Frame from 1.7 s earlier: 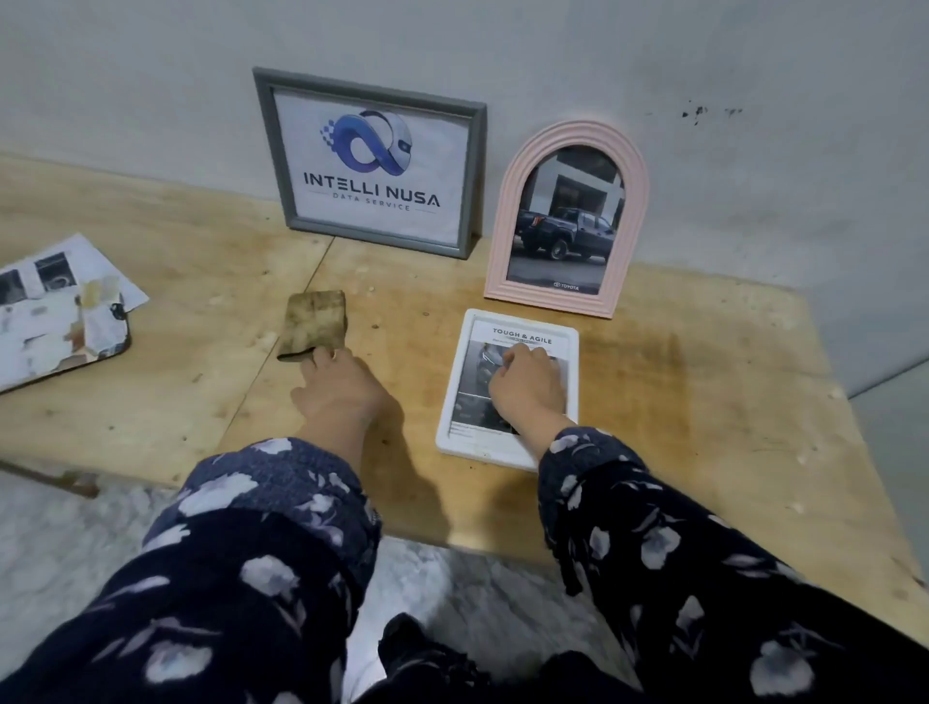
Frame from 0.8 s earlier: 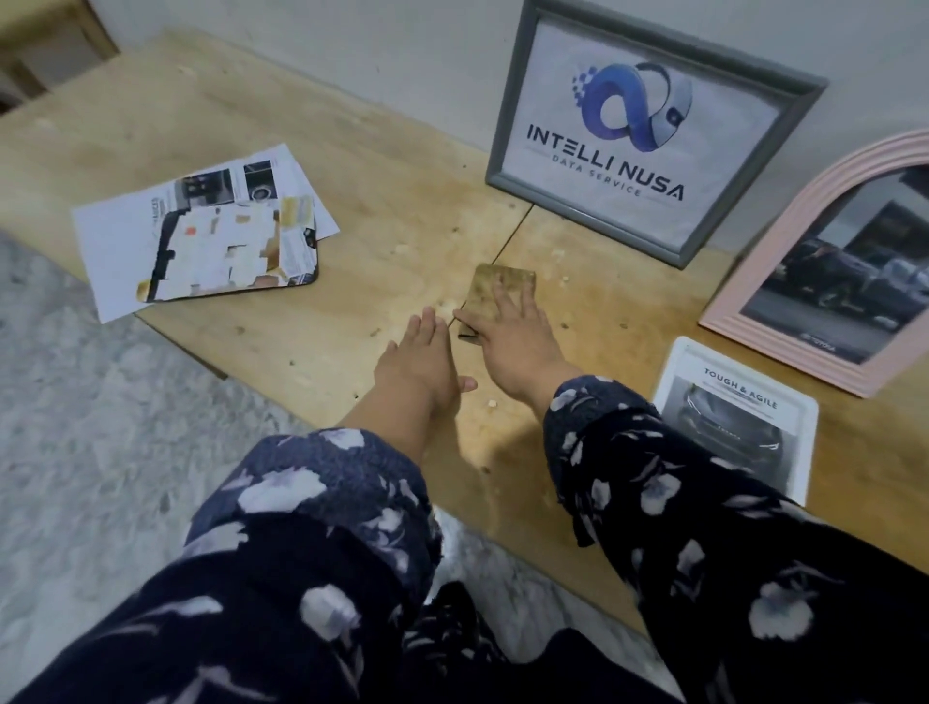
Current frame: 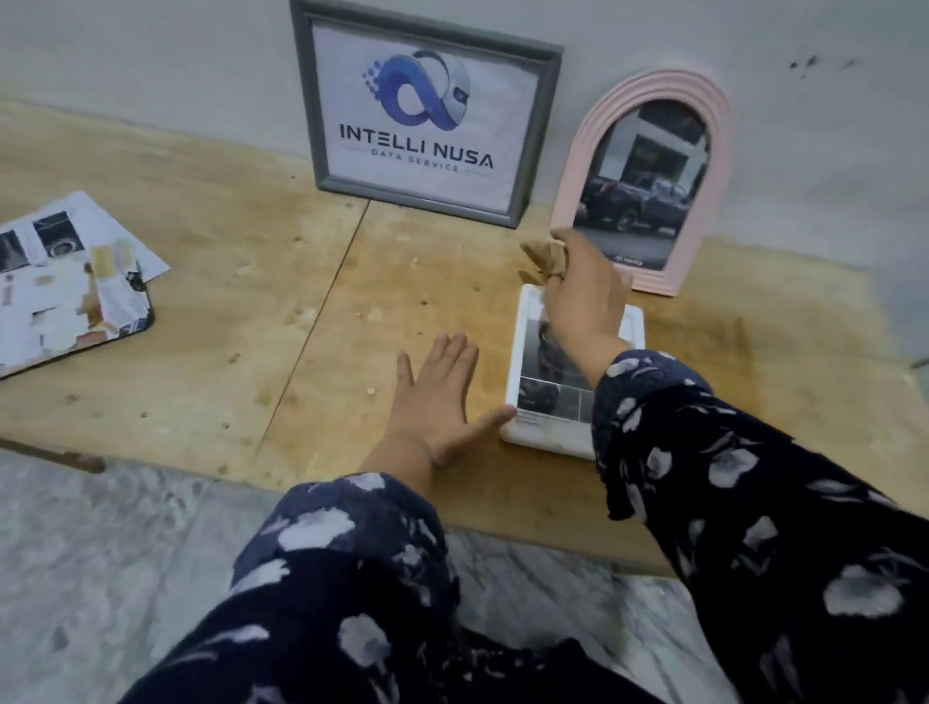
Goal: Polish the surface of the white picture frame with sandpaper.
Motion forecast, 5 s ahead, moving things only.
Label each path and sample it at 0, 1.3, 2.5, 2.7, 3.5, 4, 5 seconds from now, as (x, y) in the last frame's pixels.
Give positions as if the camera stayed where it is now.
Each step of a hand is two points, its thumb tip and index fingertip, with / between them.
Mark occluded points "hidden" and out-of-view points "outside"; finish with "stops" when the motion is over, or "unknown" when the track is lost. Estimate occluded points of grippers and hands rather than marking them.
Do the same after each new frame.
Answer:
brown piece of sandpaper: (544, 261) (515, 409) (572, 448) (588, 452) (579, 312) (537, 311) (565, 314)
left hand: (516, 401)/(474, 333) (540, 445)/(515, 357) (547, 451)/(525, 367) (549, 449)/(526, 367) (552, 450)/(529, 365) (545, 439)/(515, 349) (548, 444)/(527, 359)
right hand: (571, 273)/(555, 229) (524, 437)/(505, 398) (609, 456)/(566, 449) (635, 460)/(587, 451) (599, 331)/(575, 318) (564, 322)/(543, 328) (578, 327)/(561, 325)

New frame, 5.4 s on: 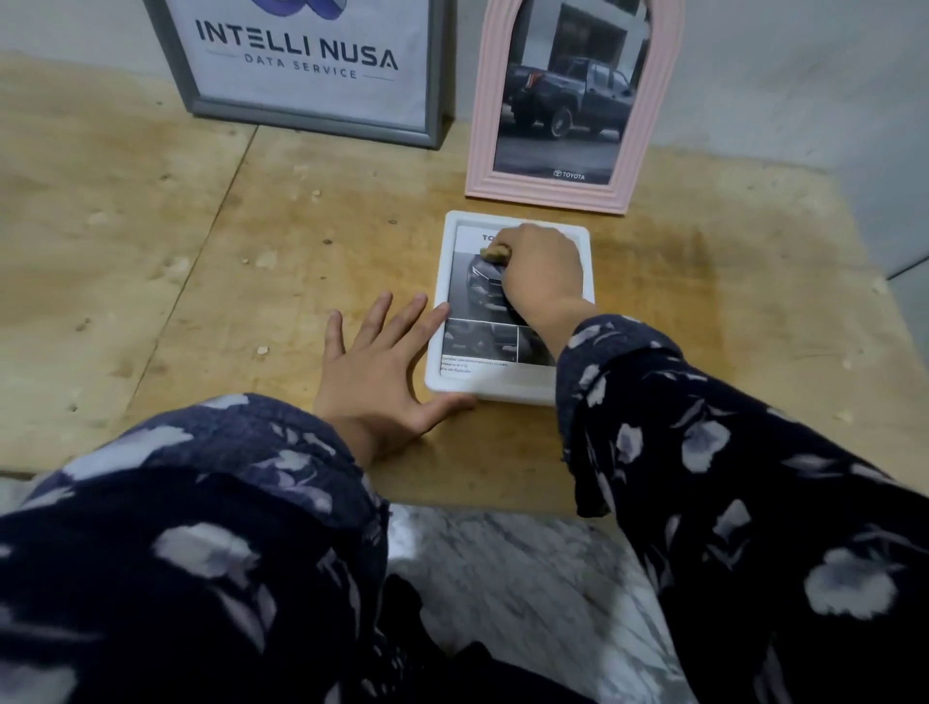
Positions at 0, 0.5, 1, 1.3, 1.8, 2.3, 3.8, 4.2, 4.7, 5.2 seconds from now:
brown piece of sandpaper: (496, 254) (496, 362) (534, 242) (531, 298) (539, 349) (589, 226) (607, 395) (586, 406) (463, 395) (574, 264)
left hand: (474, 387)/(445, 293) (477, 395)/(446, 295) (477, 387)/(446, 294) (474, 391)/(444, 298) (477, 394)/(444, 298) (477, 388)/(446, 293) (480, 394)/(447, 299) (480, 394)/(450, 303) (442, 328)/(452, 306) (439, 266)/(430, 238)
right hand: (518, 266)/(494, 263) (509, 358)/(486, 356) (557, 253)/(530, 250) (564, 316)/(526, 304) (563, 352)/(535, 359) (620, 238)/(581, 239) (626, 413)/(596, 379) (605, 428)/(584, 385) (475, 412)/(457, 379) (550, 223)/(546, 251)

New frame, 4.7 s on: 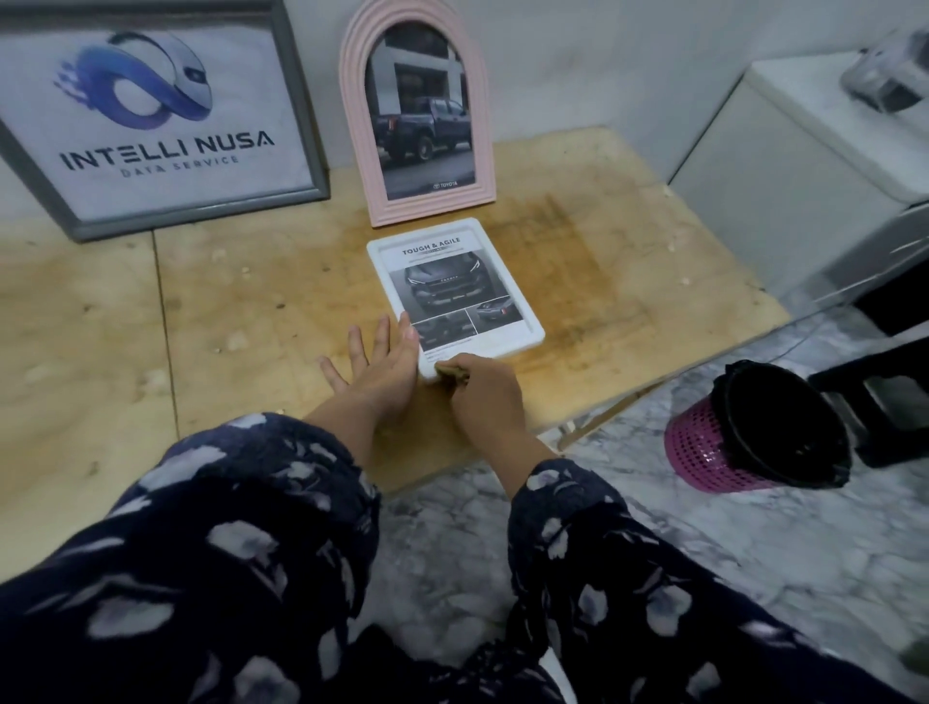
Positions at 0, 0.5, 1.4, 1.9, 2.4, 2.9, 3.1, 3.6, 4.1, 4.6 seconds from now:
white picture frame: (453, 296) (456, 298) (446, 306) (453, 305) (448, 307) (445, 306) (443, 310) (332, 286) outside outside
brown piece of sandpaper: (451, 373) (489, 249) hidden hidden hidden (496, 266) (501, 278) (422, 260) (109, 371) (42, 323)
left hand: (413, 332)/(407, 315) (388, 289)/(367, 271) (379, 271)/(368, 267) (389, 274)/(378, 265) (385, 271)/(372, 267) (390, 271)/(368, 267) (389, 274)/(366, 276) (220, 253)/(227, 263) outside outside
right hand: (467, 380)/(441, 365) (461, 226)/(465, 247) (459, 208)/(433, 221) (385, 224)/(380, 238) (411, 227)/(398, 239) (478, 222)/(462, 227) (486, 228)/(474, 234) (371, 201)/(369, 202) (35, 345)/(7, 356) (44, 368)/(10, 352)

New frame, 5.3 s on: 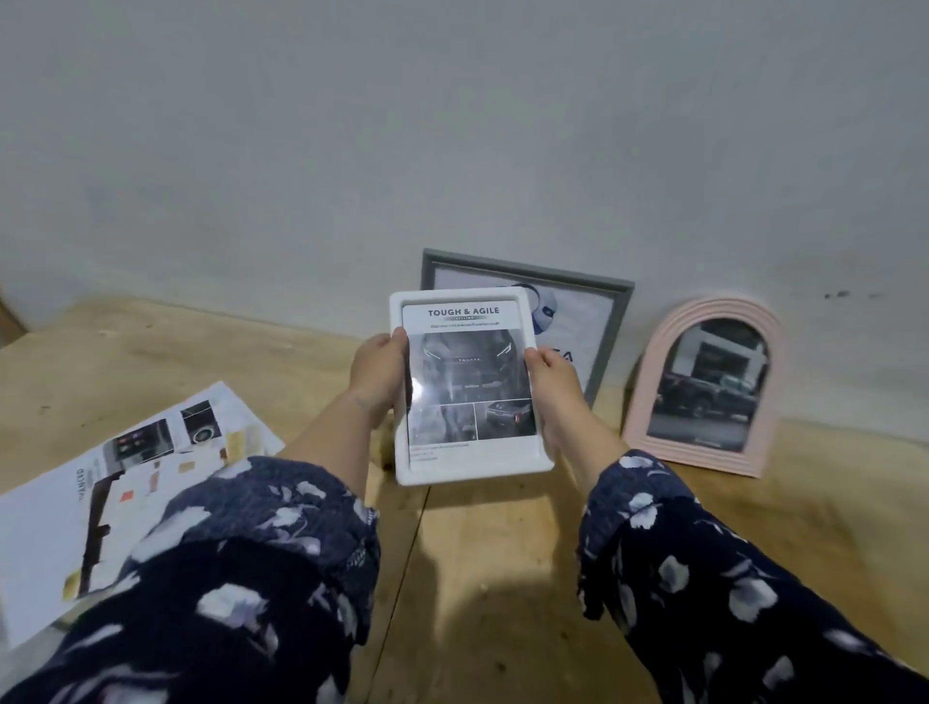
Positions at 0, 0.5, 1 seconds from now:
white picture frame: (469, 385) (771, 389) (915, 419)
left hand: (399, 329)/(414, 350) (706, 324)/(714, 378) (836, 339)/(891, 396)
right hand: (534, 353)/(513, 357) (861, 367)/(835, 377) outside

